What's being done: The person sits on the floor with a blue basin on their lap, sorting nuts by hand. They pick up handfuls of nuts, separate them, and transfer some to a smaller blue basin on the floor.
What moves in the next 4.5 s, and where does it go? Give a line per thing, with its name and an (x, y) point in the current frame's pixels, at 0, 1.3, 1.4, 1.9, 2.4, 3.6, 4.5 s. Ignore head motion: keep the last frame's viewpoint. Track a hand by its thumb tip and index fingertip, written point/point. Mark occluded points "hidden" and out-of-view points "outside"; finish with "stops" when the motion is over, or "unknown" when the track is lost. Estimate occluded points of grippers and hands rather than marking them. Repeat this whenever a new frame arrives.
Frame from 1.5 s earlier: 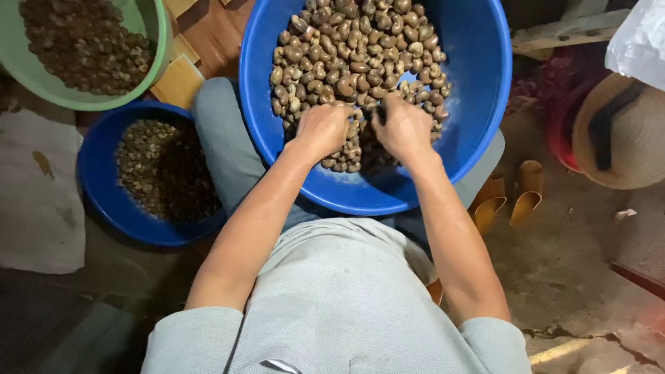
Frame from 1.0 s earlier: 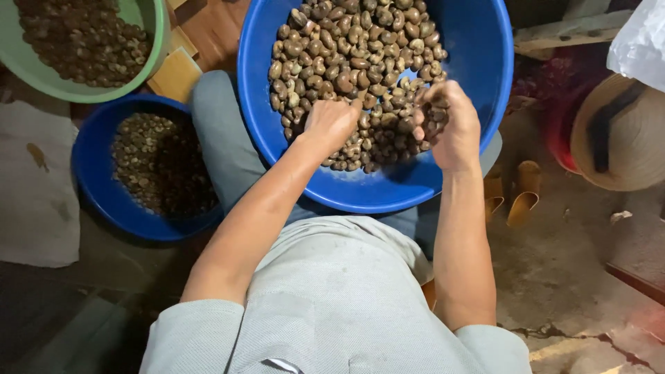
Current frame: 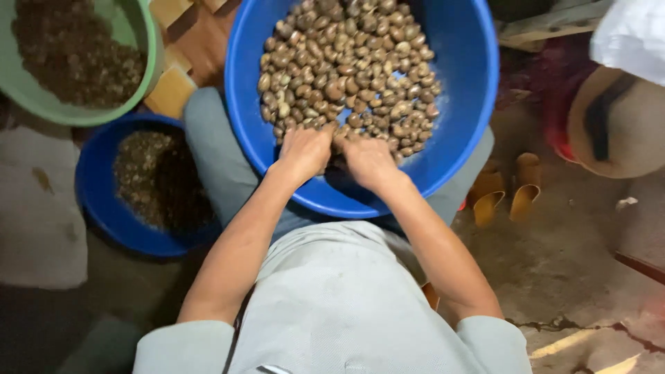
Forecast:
handful of brown cashew nuts: hidden hidden hidden (419, 140) hidden (398, 91) (446, 131)
left hand: (326, 147)/(330, 134) (322, 146)/(326, 145) (326, 144)/(325, 142) (326, 140)/(329, 141) (330, 151)/(335, 143) (329, 111)/(334, 125) (391, 99)/(386, 95)
right hand: (347, 153)/(342, 148) (368, 157)/(367, 147) (369, 153)/(364, 144) (438, 117)/(412, 111) (375, 134)/(380, 128) (391, 101)/(402, 93) (469, 92)/(450, 105)

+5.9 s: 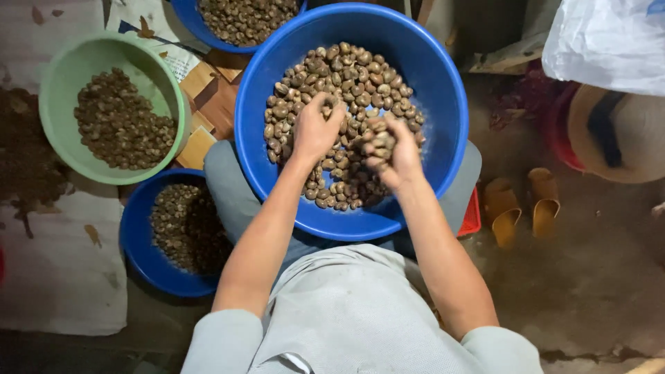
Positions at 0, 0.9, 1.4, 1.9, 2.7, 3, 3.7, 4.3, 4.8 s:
handful of brown cashew nuts: (380, 143) (496, 176) hidden hidden hidden hidden hidden hidden hidden
left hand: (341, 106)/(337, 105) (318, 179)/(317, 170) (327, 172)/(332, 167) (357, 175)/(362, 174) (377, 152)/(378, 144) (386, 134)/(386, 131) (352, 133)/(352, 138) (317, 170)/(308, 156) (278, 124)/(273, 130)
right hand: (390, 113)/(373, 120) (521, 157)/(500, 151) (484, 185)/(475, 191) (457, 139)/(458, 124) (441, 150)/(432, 126) (443, 145)/(438, 124) (406, 138)/(406, 133) (352, 159)/(343, 162) (345, 155)/(345, 158)

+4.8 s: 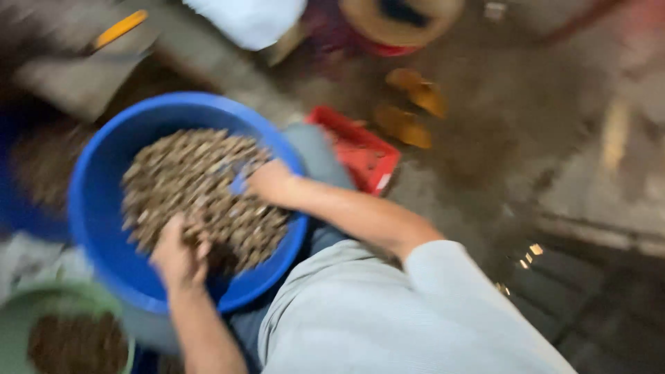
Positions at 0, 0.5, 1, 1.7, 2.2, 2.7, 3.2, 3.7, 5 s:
handful of brown cashew nuts: hidden hidden hidden hidden (241, 121) (223, 112) (241, 118) (255, 123) (335, 101)
small bunch of brown cashew nuts: (191, 236) hidden hidden hidden (201, 213) hidden hidden hidden hidden
left hand: (178, 216)/(181, 223) (220, 217)/(220, 208) (229, 189)/(233, 183) (216, 175)/(219, 168) (178, 199)/(192, 197) (198, 192)/(211, 192) (209, 196)/(219, 200) (219, 195)/(222, 192) (227, 224)/(230, 224)
right hand: (265, 181)/(268, 182) (254, 122)/(250, 124) (267, 135)/(255, 120) (219, 99)/(236, 118) (244, 126)/(245, 115) (200, 89)/(204, 100) (271, 105)/(276, 102) (260, 125)/(262, 113) (328, 75)/(322, 86)

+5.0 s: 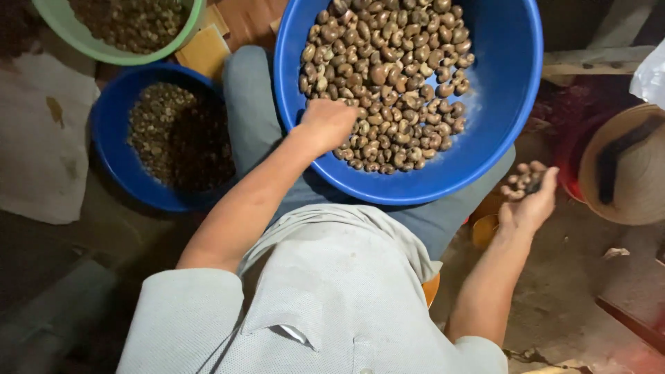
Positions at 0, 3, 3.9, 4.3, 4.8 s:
small bunch of brown cashew nuts: hidden hidden (342, 86) (334, 87) (329, 78)
left hand: (341, 123)/(340, 124) (352, 127)/(356, 131) (360, 100)/(356, 96) (339, 95)/(350, 68) (334, 90)/(345, 63)

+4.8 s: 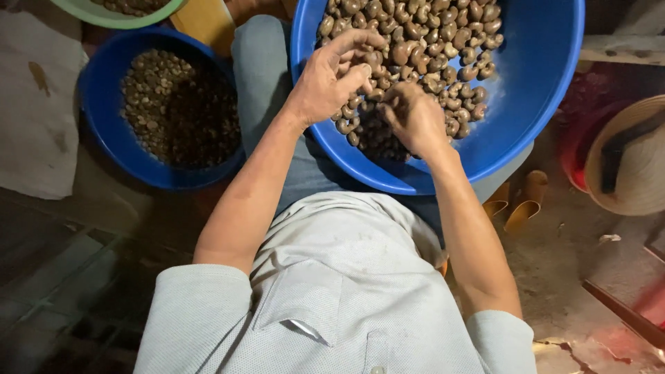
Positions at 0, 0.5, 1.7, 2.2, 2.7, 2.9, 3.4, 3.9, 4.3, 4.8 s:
left hand: (363, 76)/(380, 47) (370, 74)/(375, 54) (364, 122)/(359, 118) (362, 113)/(360, 118) (364, 111)/(366, 110) (363, 127)/(359, 123) (385, 128)/(398, 121) (405, 113)/(413, 102) (410, 109)/(409, 108) (415, 86)/(419, 88)
right hand: (388, 113)/(389, 103) (389, 109)/(390, 92) (462, 109)/(466, 108) (495, 90)/(501, 76) (512, 86)/(512, 75) (515, 87)/(513, 77) (527, 87)/(527, 79) (477, 101)/(483, 88) (458, 111)/(463, 102) (469, 108)/(479, 105)

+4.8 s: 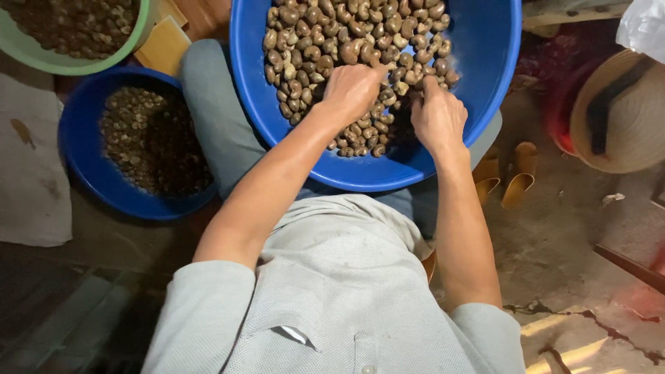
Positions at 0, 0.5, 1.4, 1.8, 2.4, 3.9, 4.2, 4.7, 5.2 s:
handful of brown cashew nuts: hidden hidden hidden hidden hidden (441, 39) (461, 47) (486, 62) (513, 79)
left hand: (364, 86)/(368, 86) (372, 92)/(383, 87) (374, 100)/(391, 77) (373, 101)/(380, 103) (362, 47)/(370, 53) (385, 71)/(387, 62) (392, 79)/(397, 58) (378, 72)/(378, 80) (374, 93)/(381, 75)
right hand: (419, 99)/(427, 94) (417, 102)/(424, 91) (420, 104)/(427, 98) (418, 95)/(425, 95) (409, 58)/(414, 45) (438, 41)/(442, 31) (489, 25)/(465, 23) (403, 56)/(417, 41) (547, 62)/(530, 46)

